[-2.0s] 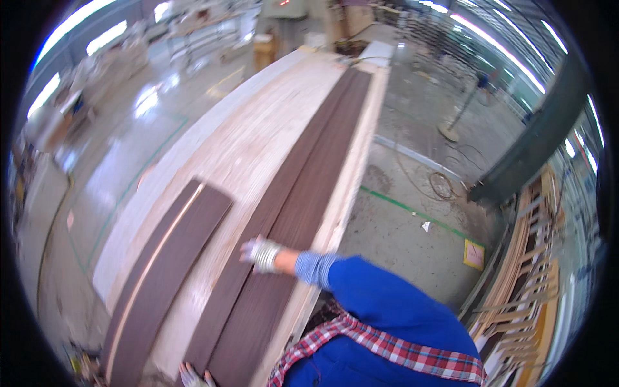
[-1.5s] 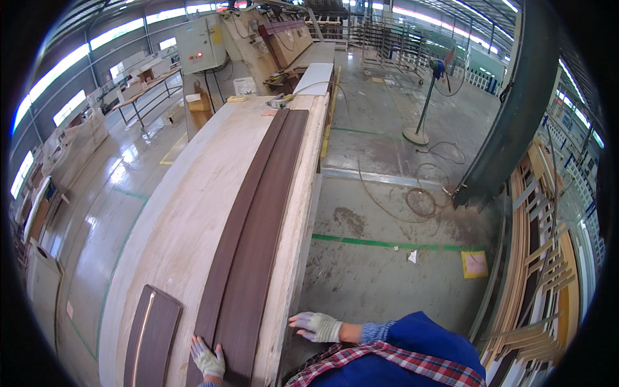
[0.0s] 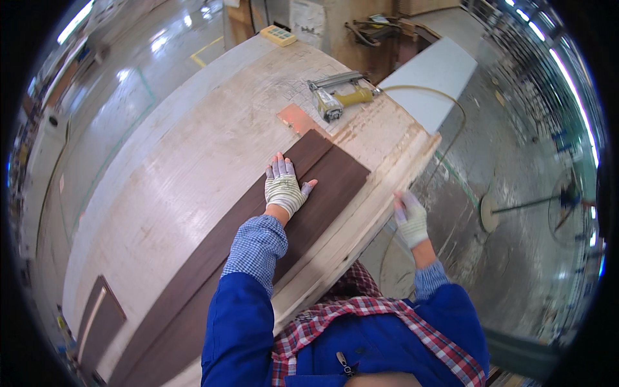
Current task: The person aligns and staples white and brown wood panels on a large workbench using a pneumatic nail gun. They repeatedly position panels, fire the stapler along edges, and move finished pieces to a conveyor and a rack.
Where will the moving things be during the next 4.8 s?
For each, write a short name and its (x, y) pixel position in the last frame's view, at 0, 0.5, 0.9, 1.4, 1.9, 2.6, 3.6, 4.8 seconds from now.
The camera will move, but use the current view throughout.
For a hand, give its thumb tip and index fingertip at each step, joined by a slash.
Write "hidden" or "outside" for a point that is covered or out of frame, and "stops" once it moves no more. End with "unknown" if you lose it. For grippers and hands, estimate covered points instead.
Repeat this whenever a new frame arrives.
pneumatic nail gun with yellow handle: (339, 97) (333, 103) (334, 87) (340, 115) (338, 111) (363, 107) (230, 358) outside
left hand: (315, 178)/(287, 156) (323, 159)/(295, 144) (251, 184)/(229, 186) (269, 164)/(250, 163) (268, 162)/(248, 162) (284, 146)/(266, 147) (230, 372)/(229, 369) unknown
right hand: (395, 206)/(396, 196) (340, 116)/(327, 95) (347, 103)/(340, 98) (355, 125)/(348, 124) (352, 120)/(350, 121) (347, 120)/(344, 118) (241, 354)/(241, 346) outside

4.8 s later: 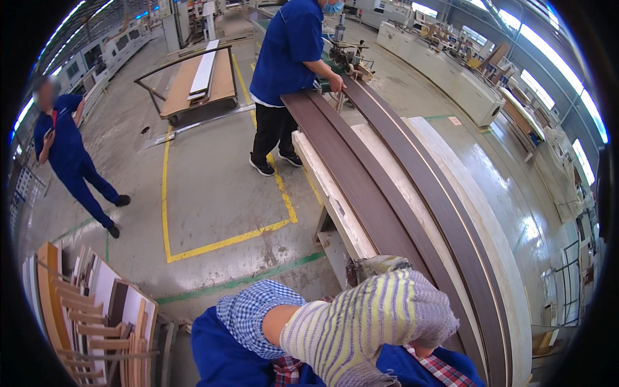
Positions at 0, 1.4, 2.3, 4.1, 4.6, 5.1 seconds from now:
pneumatic nail gun with yellow handle: (377, 270) (339, 91) (321, 84) (351, 142) (385, 261) (429, 362)
left hand: (410, 341)/(413, 319) (334, 120)/(336, 112) (340, 114)/(342, 110) (317, 102)/(312, 103) (368, 155)/(372, 149) (390, 309)/(401, 316)
right hand: (378, 287)/(379, 290) (334, 94)/(336, 94) (320, 84)/(323, 87) (339, 140)/(354, 150) (375, 252)/(384, 271) (437, 378)/(436, 360)

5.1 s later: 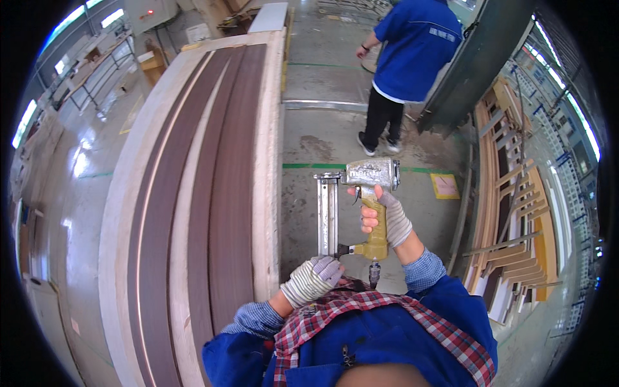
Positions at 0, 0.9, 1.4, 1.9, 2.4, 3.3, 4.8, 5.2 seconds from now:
pneumatic nail gun with yellow handle: (360, 201) (386, 119) (362, 158) (374, 171) (368, 157) (348, 73) (372, 58) (378, 36)
left hand: (340, 282)/(340, 270) (337, 170)/(334, 172) (256, 194)/(250, 197) (244, 188)/(237, 187) (254, 190)/(245, 188) (329, 73)/(324, 67) (430, 93)/(412, 96) (417, 69)/(401, 73)
right hand: (380, 185)/(348, 193) (385, 114)/(380, 115) (358, 163)/(358, 163) (372, 172)/(370, 176) (368, 158)/(365, 160) (351, 65)/(335, 72) (361, 45)/(362, 61) (373, 23)/(362, 37)

